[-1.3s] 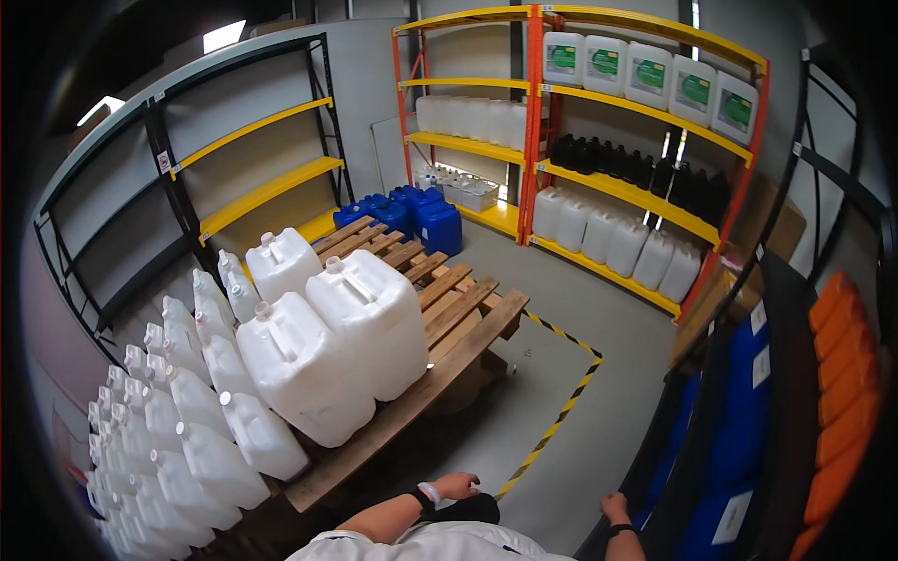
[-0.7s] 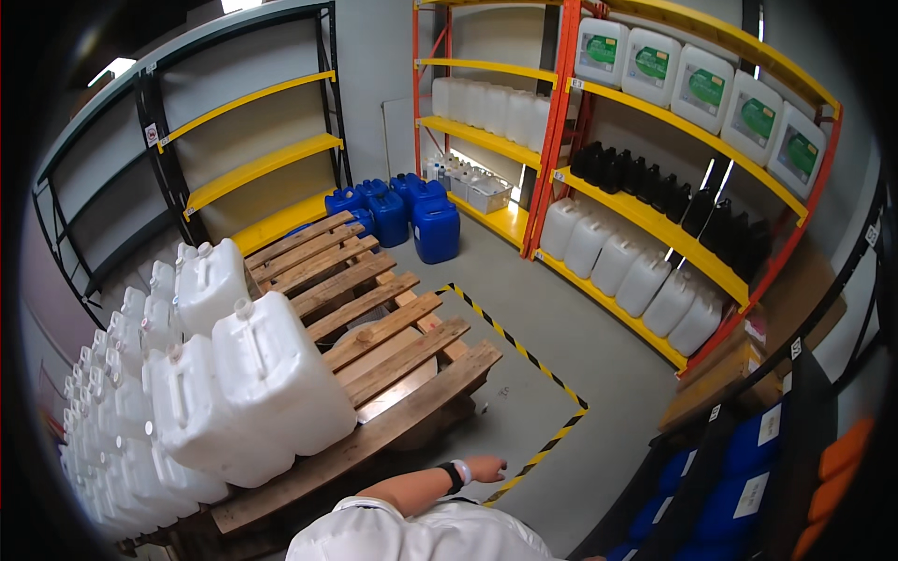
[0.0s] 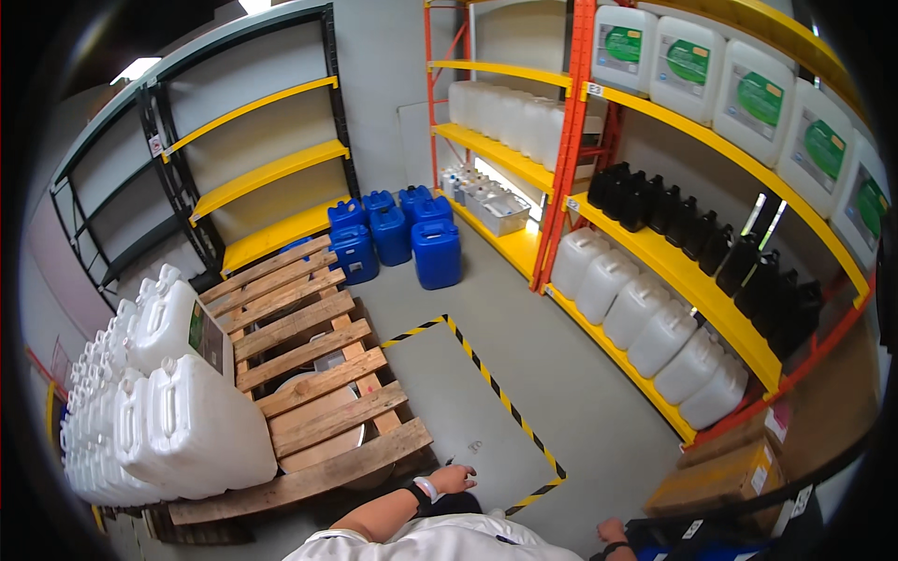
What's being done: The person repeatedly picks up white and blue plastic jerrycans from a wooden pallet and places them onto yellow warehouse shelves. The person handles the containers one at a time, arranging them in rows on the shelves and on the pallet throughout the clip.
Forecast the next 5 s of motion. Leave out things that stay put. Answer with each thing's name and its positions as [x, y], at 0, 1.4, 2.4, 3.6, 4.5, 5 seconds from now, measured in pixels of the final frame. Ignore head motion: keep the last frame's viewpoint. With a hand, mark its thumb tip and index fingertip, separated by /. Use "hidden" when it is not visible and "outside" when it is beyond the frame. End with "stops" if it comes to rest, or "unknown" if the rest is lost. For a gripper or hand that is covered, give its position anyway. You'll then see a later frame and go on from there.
large white jerrycan with green label: [556, 137] [556, 137] [556, 137] [576, 143] [566, 145] [545, 137]
left hand: [474, 484]/[473, 474] [460, 318]/[453, 321] [432, 245]/[430, 247] [475, 204]/[475, 207] [483, 155]/[485, 158] [517, 104]/[524, 109]
right hand: [599, 526]/[598, 533] [555, 319]/[558, 323] [505, 244]/[507, 248] [581, 116]/[590, 117] [567, 118]/[574, 122] [537, 119]/[546, 121]

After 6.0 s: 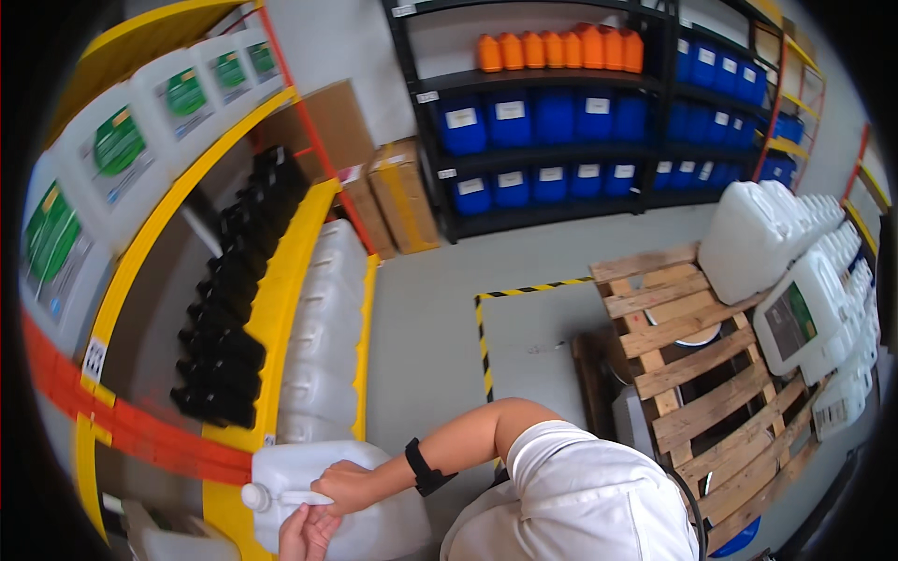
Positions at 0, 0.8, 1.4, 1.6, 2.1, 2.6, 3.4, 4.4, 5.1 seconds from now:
large white jerrycan with green label: [340, 502] [561, 294] [683, 348] [710, 375] [760, 377] [796, 350] [804, 324] [779, 332] [767, 361]
left hand: [302, 507]/[317, 505] [562, 304]/[567, 304] [678, 361]/[679, 365] [708, 391]/[707, 396] [763, 388]/[757, 396] [787, 344]/[778, 321] [795, 327]/[778, 337] [719, 393]/[712, 395] [603, 448]/[603, 448]
right hand: [331, 506]/[327, 493] [557, 324]/[563, 306] [659, 374]/[674, 363] [689, 399]/[702, 392] [749, 400]/[755, 392] [794, 355]/[798, 350] [808, 324]/[812, 323] [815, 316]/[821, 312] [665, 410]/[664, 401]

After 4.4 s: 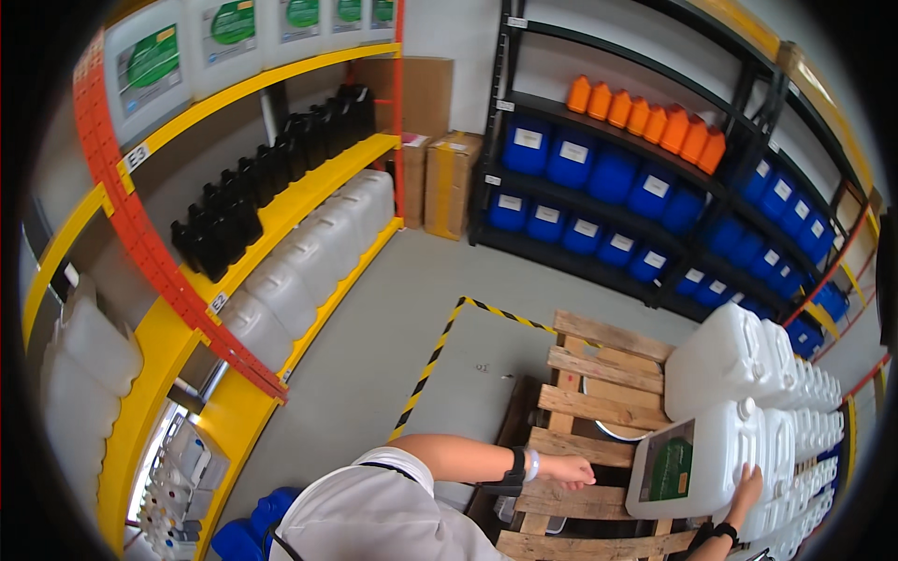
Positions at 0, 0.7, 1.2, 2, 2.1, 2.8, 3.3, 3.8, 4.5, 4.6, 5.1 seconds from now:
large white jerrycan with green label: [95, 344] [95, 344] [95, 344] [95, 344] [95, 344] [95, 344] [98, 348] [106, 343] [109, 352] [109, 349] [124, 367]
left hand: [595, 479]/[591, 480] [445, 450]/[449, 453] [361, 423]/[369, 422] [222, 416]/[229, 415] [196, 407]/[202, 406] [73, 355]/[70, 362] [67, 354]/[72, 358] [66, 328]/[70, 331] [78, 305]/[88, 317] [80, 307]/[93, 317] [101, 348]/[107, 348]
right hand: [749, 466]/[757, 466] [530, 460]/[535, 452] [446, 442]/[447, 435] [322, 389]/[323, 386] [298, 380]/[299, 377] [140, 348]/[141, 347] [71, 312]/[72, 304] [75, 310]/[69, 296] [90, 319]/[94, 308] [92, 323]/[96, 313] [119, 356]/[119, 346]

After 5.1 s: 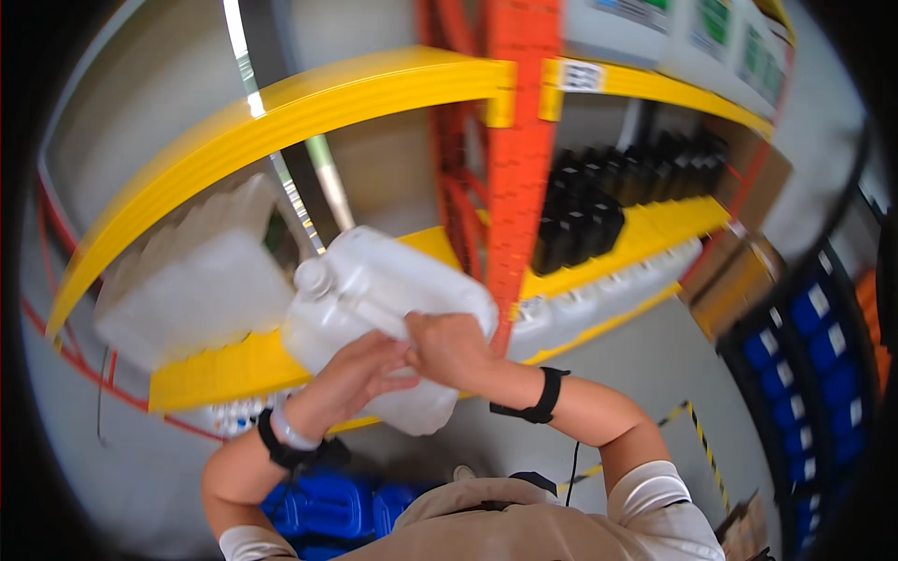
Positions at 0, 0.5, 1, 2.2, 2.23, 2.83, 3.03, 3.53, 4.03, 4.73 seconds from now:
large white jerrycan with green label: [386, 330] [584, 445] [699, 530] hidden hidden hidden hidden hidden hidden hidden
left hand: [400, 344]/[413, 347] [624, 489]/[633, 489] [719, 555]/[712, 558] unknown
right hand: [414, 351]/[424, 335] [615, 481]/[627, 472] [707, 553]/[710, 557] unknown

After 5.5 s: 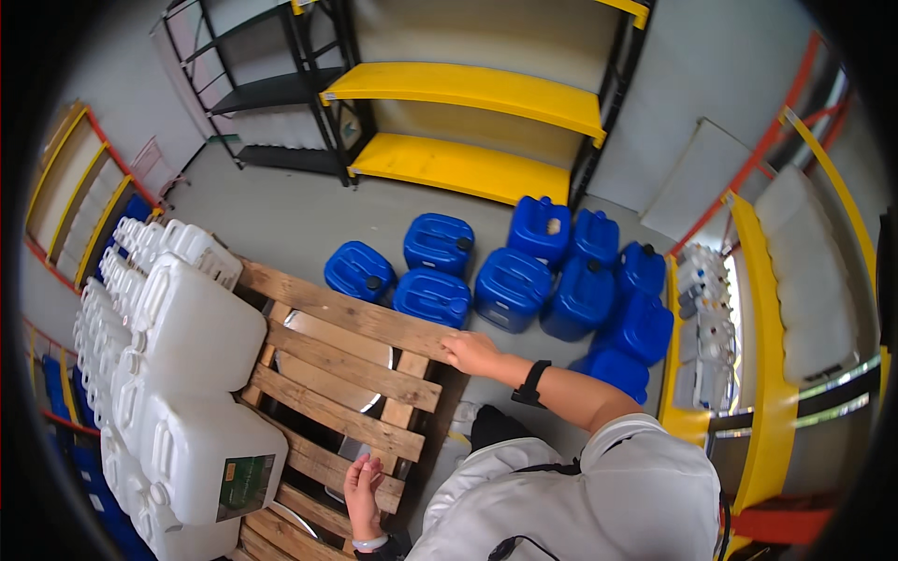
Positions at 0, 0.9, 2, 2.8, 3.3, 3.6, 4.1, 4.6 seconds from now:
large white jerrycan with green label: [818, 334] [818, 334] [818, 334] [808, 341] [805, 344] [809, 359] [773, 346] [680, 331]
left hand: [365, 465]/[368, 457] [565, 453]/[564, 445] [708, 375]/[704, 373] [733, 350]/[729, 348] [725, 342]/[721, 342] [746, 339]/[742, 341] [800, 332]/[797, 332] [735, 323]/[732, 324]
right hand: [448, 354]/[445, 347] [637, 448]/[637, 443] [712, 421]/[712, 419] [853, 311]/[859, 311] [846, 325]/[849, 326] [843, 345]/[843, 350] [800, 355]/[804, 355] [727, 342]/[727, 331]

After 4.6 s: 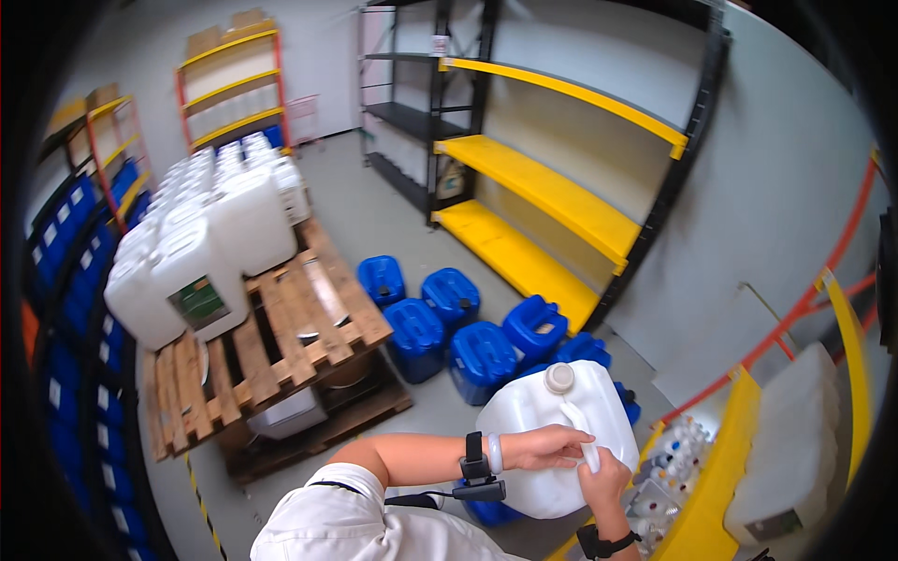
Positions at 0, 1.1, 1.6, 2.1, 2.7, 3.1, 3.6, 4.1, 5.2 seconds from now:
large white jerrycan with green label: [557, 439] [303, 259] [269, 253] [261, 254] [257, 254] [252, 253] [259, 253] stops
left hand: [591, 437]/[595, 444] [294, 238]/[300, 239] [256, 214]/[267, 223] [265, 245]/[253, 229] [259, 254]/[247, 230] [257, 256]/[245, 232] [256, 254]/[246, 234] [331, 368]/[337, 362] [453, 527]/[463, 517]
right hand: [585, 465]/[593, 454] [318, 248]/[317, 237] [280, 225]/[279, 216] [266, 217]/[265, 210] [258, 219]/[263, 210] [278, 214]/[280, 208] [408, 324]/[410, 322] [448, 484]/[451, 485] outside

